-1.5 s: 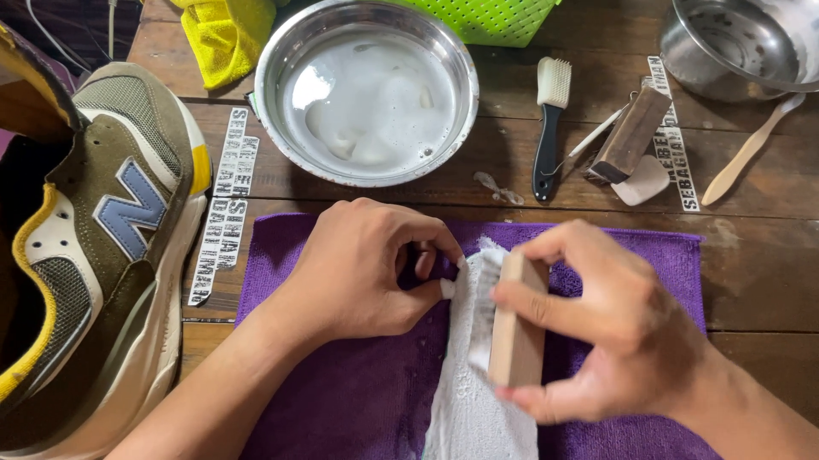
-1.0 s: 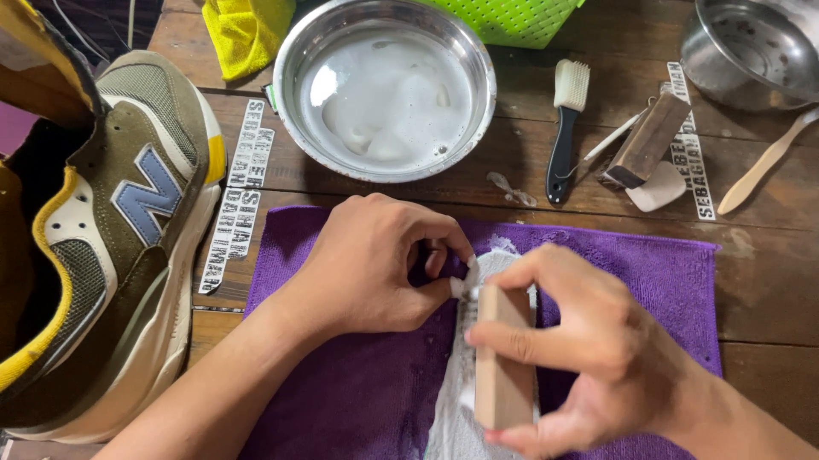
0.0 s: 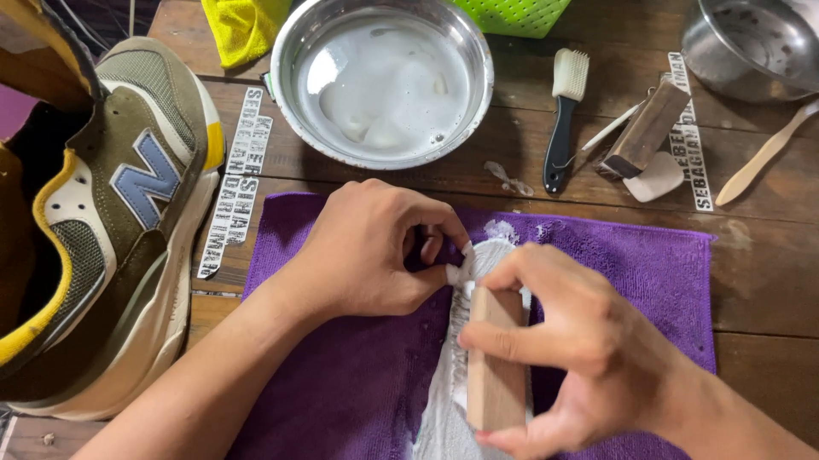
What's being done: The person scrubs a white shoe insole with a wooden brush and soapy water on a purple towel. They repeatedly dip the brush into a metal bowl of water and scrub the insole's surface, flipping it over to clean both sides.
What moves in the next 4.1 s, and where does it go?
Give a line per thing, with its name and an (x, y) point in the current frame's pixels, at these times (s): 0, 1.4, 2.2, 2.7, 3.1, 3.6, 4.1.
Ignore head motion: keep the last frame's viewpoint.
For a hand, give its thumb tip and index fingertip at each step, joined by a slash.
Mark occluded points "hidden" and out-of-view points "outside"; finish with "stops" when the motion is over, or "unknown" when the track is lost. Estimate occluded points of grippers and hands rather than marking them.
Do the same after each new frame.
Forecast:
wooden scrub brush: (494, 360) (534, 319) (525, 391) (542, 349) (544, 429) (545, 388) (603, 430)
white shoe insole: (458, 383) (479, 386) (470, 388) (479, 393) (478, 401) (477, 408) (484, 431)
left hand: (442, 273)/(467, 257) (446, 274)/(466, 255) (440, 273)/(466, 255) (442, 275)/(465, 256) (430, 273)/(477, 241) (458, 277)/(471, 247) (499, 271)/(493, 254)
right hand: (473, 436)/(466, 339) (518, 380)/(515, 297) outside/(501, 378) (534, 420)/(528, 330) outside/(525, 411) outside/(534, 380) outside/(601, 404)

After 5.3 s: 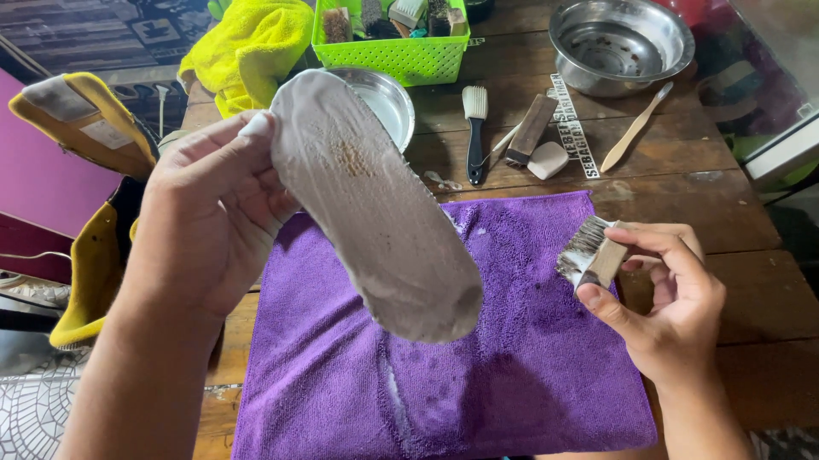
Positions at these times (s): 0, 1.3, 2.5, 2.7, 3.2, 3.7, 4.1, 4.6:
wooden scrub brush: (594, 256) (561, 259) (377, 117) (364, 117) (361, 123) (373, 113) (383, 126) (390, 147)
white shoe insole: (375, 208) (425, 297) (419, 287) (411, 291) (406, 291) (407, 295) stops
left hand: (268, 123)/(288, 137) (401, 289)/(392, 266) (399, 317)/(396, 260) (396, 317)/(391, 262) (395, 319)/(389, 267) (396, 320)/(392, 265) stops
right hand: (584, 285)/(613, 238) (555, 295)/(584, 235) (392, 156)/(354, 95) (381, 142)/(340, 95) (376, 150)/(337, 108) (395, 147)/(350, 86) (406, 162)/(362, 104) (422, 188)/(349, 121)

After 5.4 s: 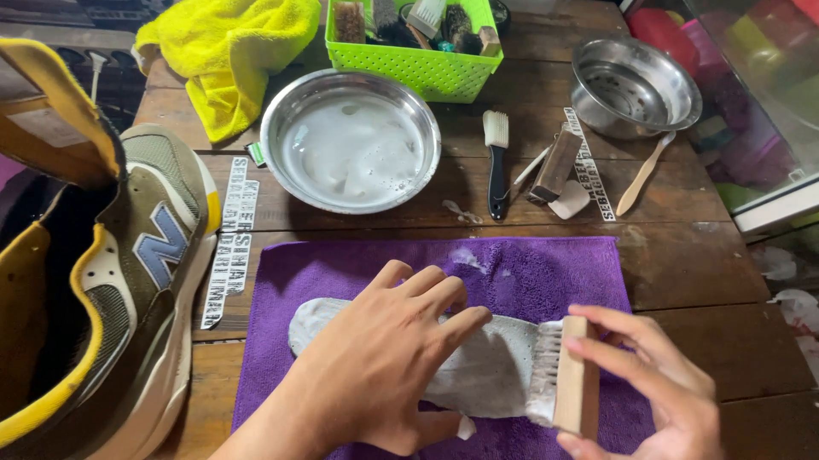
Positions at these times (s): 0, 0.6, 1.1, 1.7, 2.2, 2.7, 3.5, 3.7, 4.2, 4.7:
wooden scrub brush: (567, 377) (554, 393) (550, 354) (538, 388) (563, 383) (562, 374) (510, 406) (527, 346) (499, 379) (500, 396)
left hand: (471, 434)/(479, 322) (463, 421)/(469, 334) (463, 423)/(475, 335) (455, 415)/(470, 334) (456, 413)/(473, 332) (455, 413)/(468, 336) (451, 407)/(469, 340) (452, 411)/(469, 337) (431, 407)/(486, 272) (444, 407)/(486, 256)
right hand: (551, 427)/(567, 343) (521, 430)/(558, 367) (532, 395)/(549, 332) (524, 439)/(531, 368) (537, 435)/(563, 367) (538, 416)/(567, 354) outside/(509, 389) (508, 388)/(530, 324) (487, 431)/(491, 351) outside/(479, 386)

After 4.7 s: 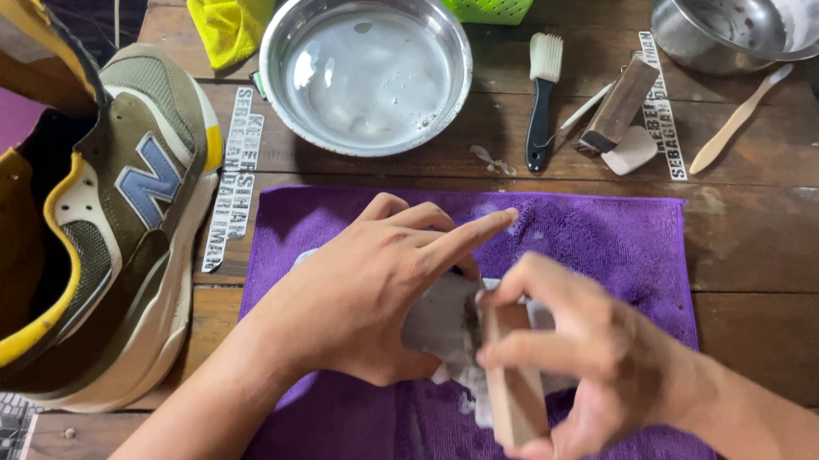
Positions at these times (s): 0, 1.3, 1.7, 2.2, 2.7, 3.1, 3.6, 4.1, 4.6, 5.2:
wooden scrub brush: (509, 373) (591, 352) (601, 370) (589, 373) (585, 345) (583, 321) (521, 389) (549, 323) (492, 388) (556, 373)
white shoe insole: (433, 319) (448, 327) (449, 323) (449, 326) (449, 325) (447, 323) (445, 321) stops
right hand: (502, 450)/(486, 359) (561, 397)/(593, 329) (568, 416)/(604, 348) (549, 416)/(591, 350) (546, 380)/(591, 322) (546, 353)/(593, 302) (487, 441)/(523, 371) (513, 358)/(558, 303) (463, 441)/(493, 368) (517, 413)/(561, 358)

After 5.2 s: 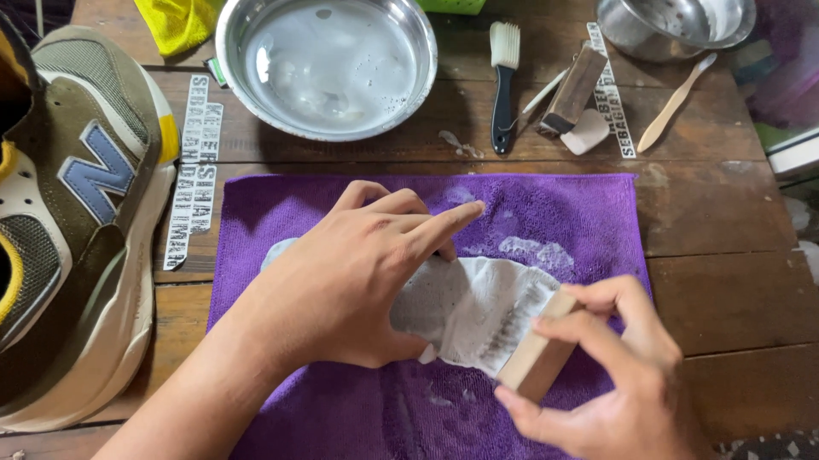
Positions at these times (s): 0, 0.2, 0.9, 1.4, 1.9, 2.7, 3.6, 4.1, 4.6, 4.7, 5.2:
wooden scrub brush: (535, 342) (556, 325) (551, 343) (570, 328) (578, 332) (688, 320) (669, 308) (668, 305) (668, 300) (666, 304) (626, 281)
white shoe insole: (422, 302) (423, 303) (429, 302) (430, 302) (428, 302) (433, 302) (513, 272) (494, 292) (472, 303) stops
left hand: (417, 355)/(480, 201) (419, 357)/(480, 200) (418, 359)/(480, 206) (420, 363)/(479, 206) (421, 361)/(482, 205) (448, 308)/(479, 241) (469, 217)/(502, 226) (475, 259)/(481, 277) (410, 280)/(387, 276) (405, 285)/(395, 271) (384, 294)/(391, 262)
right hand: (501, 385)/(538, 328) (514, 355)/(559, 306) (514, 379)/(548, 324) (535, 356)/(569, 308) (544, 352)/(581, 315) (705, 363)/(714, 297) (681, 350)/(705, 286) (684, 346)/(704, 284) (685, 340)/(705, 282) (692, 347)/(703, 285) (632, 361)/(667, 262)

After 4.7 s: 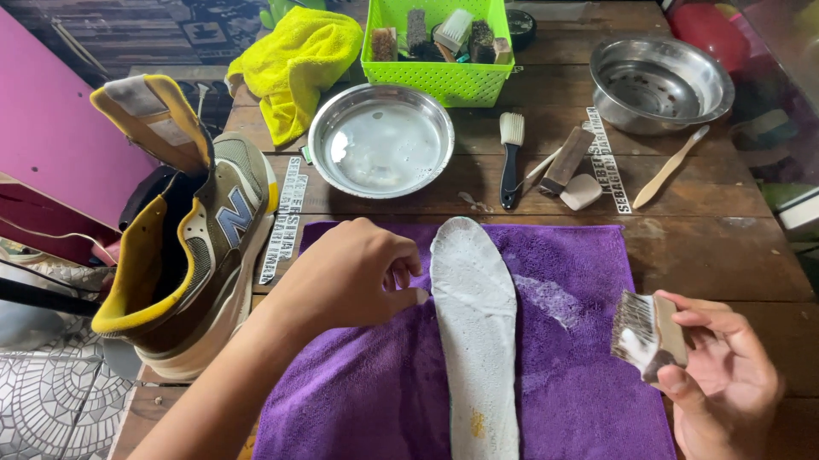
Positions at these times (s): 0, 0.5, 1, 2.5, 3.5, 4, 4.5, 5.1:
wooden scrub brush: (649, 335) (590, 303) (485, 338) (483, 230) (371, 155) (370, 155) (387, 153) (429, 178)
left hand: (417, 299)/(410, 288) (403, 307)/(409, 283) (437, 321)/(395, 304) (431, 330)/(398, 306) stops
right hand: (669, 372)/(685, 320) (596, 369)/(621, 288) (478, 401)/(504, 334) (489, 283)/(488, 217) (395, 178)/(346, 153) (379, 164)/(342, 151) (411, 178)/(358, 141) (450, 212)/(390, 149)

